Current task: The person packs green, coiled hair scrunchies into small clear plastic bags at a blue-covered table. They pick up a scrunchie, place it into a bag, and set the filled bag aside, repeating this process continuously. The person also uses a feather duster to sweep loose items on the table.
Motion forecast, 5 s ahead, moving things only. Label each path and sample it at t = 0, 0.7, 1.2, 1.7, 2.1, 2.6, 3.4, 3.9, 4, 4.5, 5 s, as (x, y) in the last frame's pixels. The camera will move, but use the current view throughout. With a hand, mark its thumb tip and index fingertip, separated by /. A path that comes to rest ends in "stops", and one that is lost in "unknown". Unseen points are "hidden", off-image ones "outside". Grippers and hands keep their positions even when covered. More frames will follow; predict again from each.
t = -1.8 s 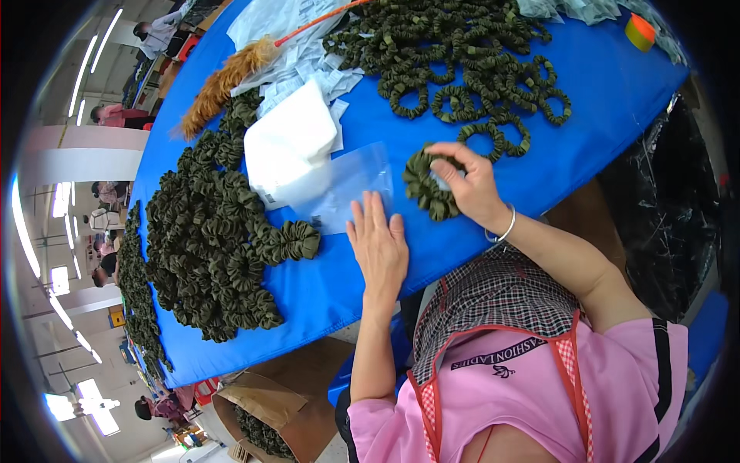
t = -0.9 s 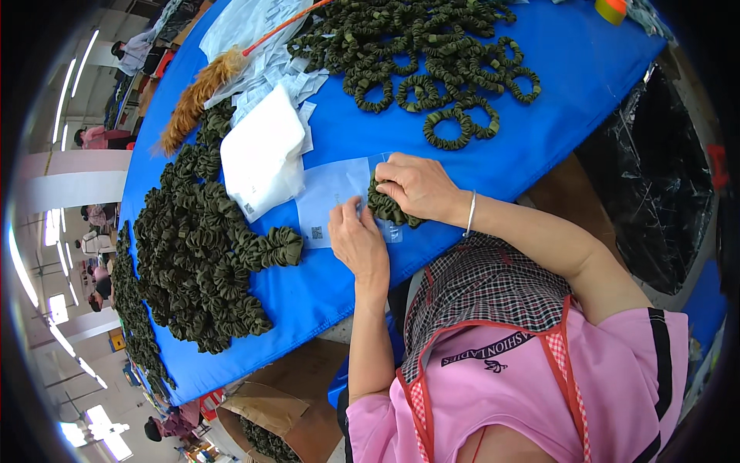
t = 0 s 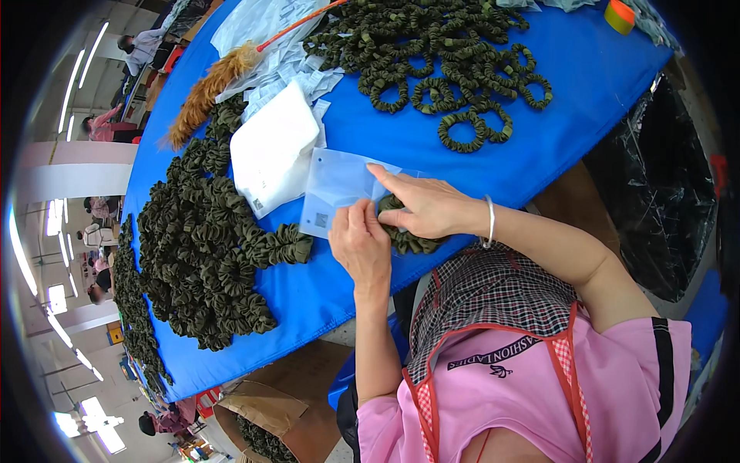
large green scrunchie: (410, 227) (409, 202) (420, 212) (427, 211) (414, 207) (419, 193) (397, 192) (381, 184) (383, 174) (371, 178) (367, 166)
small clear plastic bag: (350, 194) (347, 162) (352, 188) (382, 180) (379, 183) (387, 170) (368, 176) (378, 183) (393, 174) (381, 183) (381, 175)
left hand: (369, 205)/(368, 205) (394, 218)/(382, 203) (408, 230)/(369, 208) (420, 235)/(381, 217) (411, 231)/(391, 218) (422, 228)/(388, 207) (412, 221)/(386, 212) (430, 226)/(411, 211) (438, 226)/(418, 207) (390, 216)/(370, 211) (377, 209)/(369, 213)
right hand: (391, 210)/(375, 166) (400, 157)/(395, 151) (388, 193)/(382, 169) (405, 188)/(397, 167) (400, 185)/(395, 160) (406, 187)/(406, 156) (403, 176)/(390, 169) (398, 202)/(389, 171) (396, 194)/(388, 159) (413, 192)/(403, 175) (412, 175)/(404, 155)

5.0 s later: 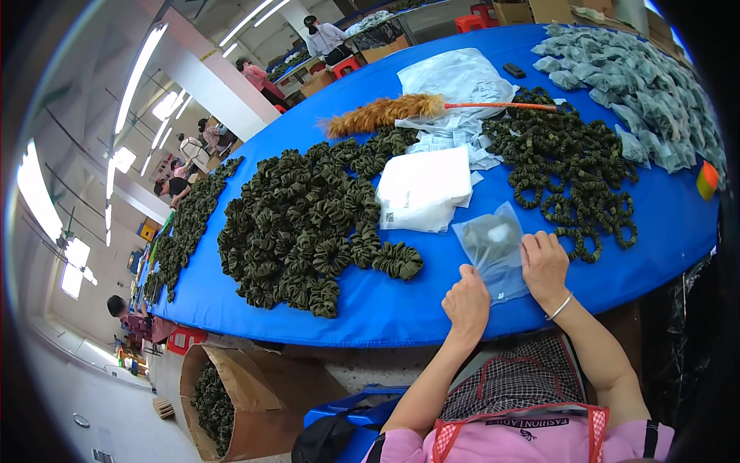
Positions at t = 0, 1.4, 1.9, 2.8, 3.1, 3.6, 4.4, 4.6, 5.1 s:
large green scrunchie: (489, 237) (504, 241) (507, 249) (511, 265) (511, 270) (513, 271) (513, 276) (540, 266) hidden
small clear plastic bag: (495, 249) (507, 255) (508, 267) (511, 267) (510, 270) (514, 273) (513, 278) (539, 269) hidden
left hand: (478, 274)/(469, 274) (479, 283)/(490, 292) (478, 286)/(479, 290) (486, 285)/(486, 296) (488, 272)/(484, 290) (489, 277)/(485, 286) (485, 280)/(476, 284) (475, 278)/(469, 281) (478, 281)/(473, 285)
right hand: (517, 260)/(520, 241) (494, 307)/(492, 302) (704, 309)/(704, 306) (544, 265)/(541, 274) (540, 261)/(544, 265) (523, 265)/(540, 250) (523, 274)/(534, 262) (561, 247)/(561, 238) (490, 191)/(485, 179)

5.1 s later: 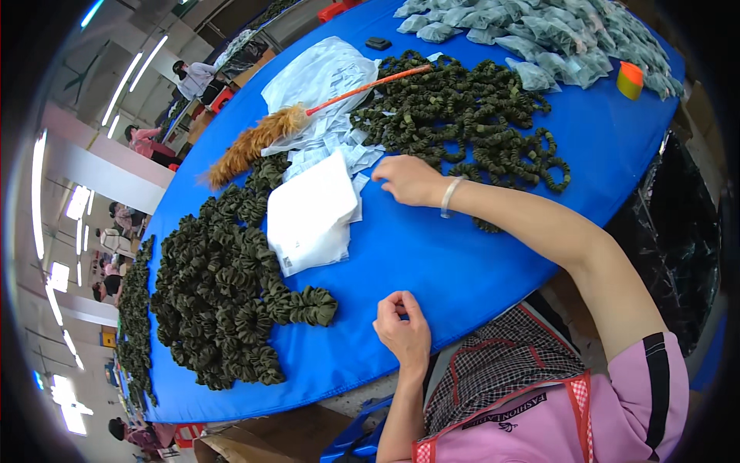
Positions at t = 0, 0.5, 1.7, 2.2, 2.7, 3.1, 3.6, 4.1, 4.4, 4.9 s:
large green scrunchie: (317, 306) (317, 306) (323, 297) (400, 298) (401, 254) (409, 242) (410, 239) (410, 234) (421, 206) (432, 319)
small white packet: hidden hidden hidden hidden (421, 249) (428, 237) (429, 231) (430, 229) (442, 205) hidden
left hand: (409, 290)/(406, 295) (405, 291)/(404, 296) (338, 289)/(317, 291) (367, 300)/(379, 277) (325, 228)/(318, 223) (320, 199)/(318, 198) (323, 201)/(322, 199) (301, 206)/(299, 203) (405, 270)/(404, 267) (420, 279)/(422, 271)
right hand: (389, 185)/(380, 174) (381, 205)/(381, 202) (560, 185)/(559, 183) (416, 290)/(401, 281) (404, 245)/(397, 227) (409, 230)/(408, 215) (412, 223)/(409, 208) (412, 219)/(409, 204) (434, 188)/(431, 172) (442, 309)/(435, 289)

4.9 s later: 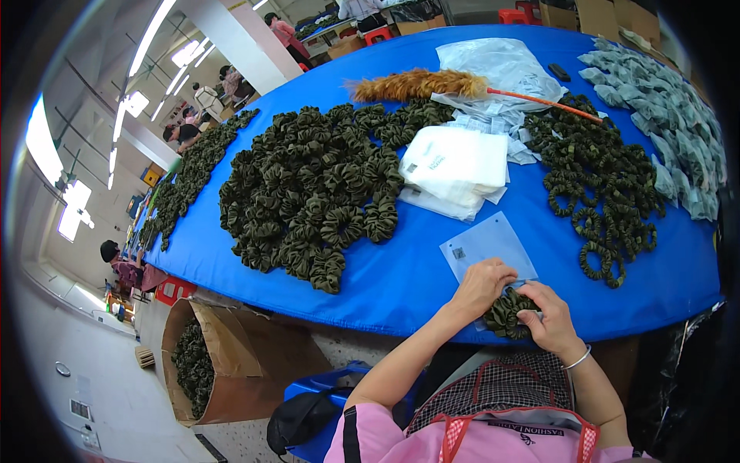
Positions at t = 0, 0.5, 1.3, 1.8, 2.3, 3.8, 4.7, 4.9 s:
large green scrunchie: (511, 314) (506, 314) (509, 316) (509, 312) (528, 294) (505, 296) (504, 262) (513, 248)
small clear plastic bag: (487, 257) (490, 253) (489, 256) (500, 245) (533, 247) (475, 256) (501, 260) (524, 262)
left hand: (507, 278)/(512, 273) (500, 284)/(500, 273) (477, 290)/(481, 278) (502, 295)/(507, 282) (501, 293)/(500, 280) (487, 313)/(454, 276) (505, 316)/(482, 279) (517, 316)/(501, 274)
right hand: (518, 312)/(521, 291) (515, 314)/(520, 294) (518, 314)/(520, 295) (519, 292)/(525, 266) (540, 276)/(541, 268) (507, 284)/(498, 281) (512, 256)/(504, 250) (516, 262)/(526, 245)

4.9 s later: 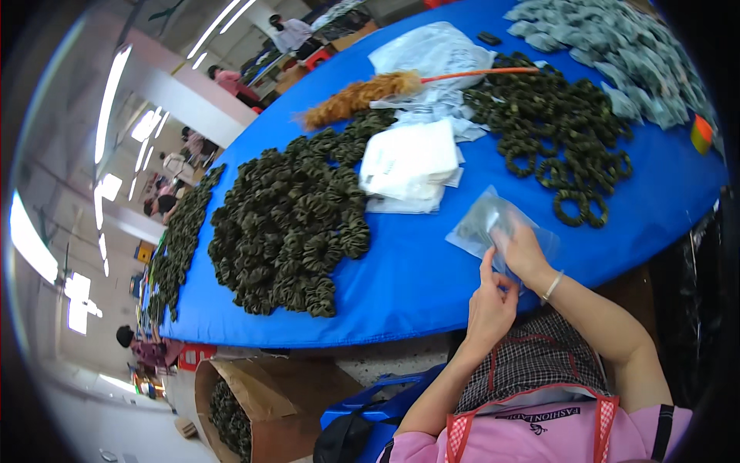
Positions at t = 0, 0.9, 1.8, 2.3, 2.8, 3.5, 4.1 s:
large green scrunchie: (486, 223) (481, 223) (481, 229) (481, 224) (505, 235) (509, 242) (509, 243)
small clear plastic bag: (499, 234) (484, 236) (484, 240) (487, 234) (506, 251) (507, 246) (507, 242)
small white packet: (491, 219) (477, 233) (481, 233) (476, 226) (504, 236) (513, 244) (505, 250)
left hand: (508, 287)/(480, 252) (483, 280)/(456, 251) (476, 270)/(482, 280) (460, 264)/(471, 269) (472, 277)/(468, 271) (476, 268)/(478, 276) (480, 265)/(466, 260)
right hand: (492, 236)/(498, 216) (495, 250)/(484, 235) (513, 282)/(513, 269) (483, 294)/(484, 289) unknown

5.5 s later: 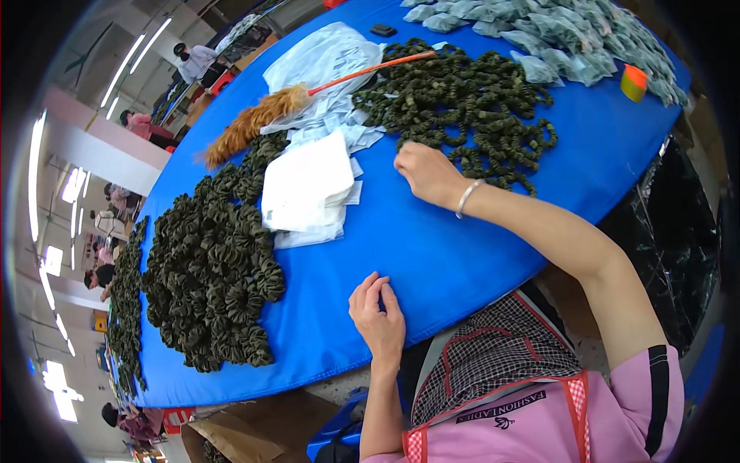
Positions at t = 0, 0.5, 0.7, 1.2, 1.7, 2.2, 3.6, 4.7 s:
small white packet: hidden hidden hidden (431, 132) (438, 185) (401, 260) hidden hidden
thin green scrunchie: hidden hidden hidden hidden (453, 198) (397, 261) hidden hidden
large green scrunchie: hidden hidden hidden hidden (269, 282) (269, 282) (442, 239) (436, 300)
left hand: (387, 286)/(385, 280) (385, 287)/(385, 282) (382, 287)/(383, 282) (380, 289)/(382, 284) (378, 282)/(377, 276) (386, 257)/(379, 244) (309, 197)/(303, 193) (422, 282)/(414, 274)
right hand: (405, 171)/(402, 170) (367, 152)/(369, 150) (367, 156)/(369, 148) (442, 142)/(442, 142) (439, 174)/(445, 178) (399, 256)/(404, 251) (440, 228)/(432, 211) (438, 302)/(426, 259)

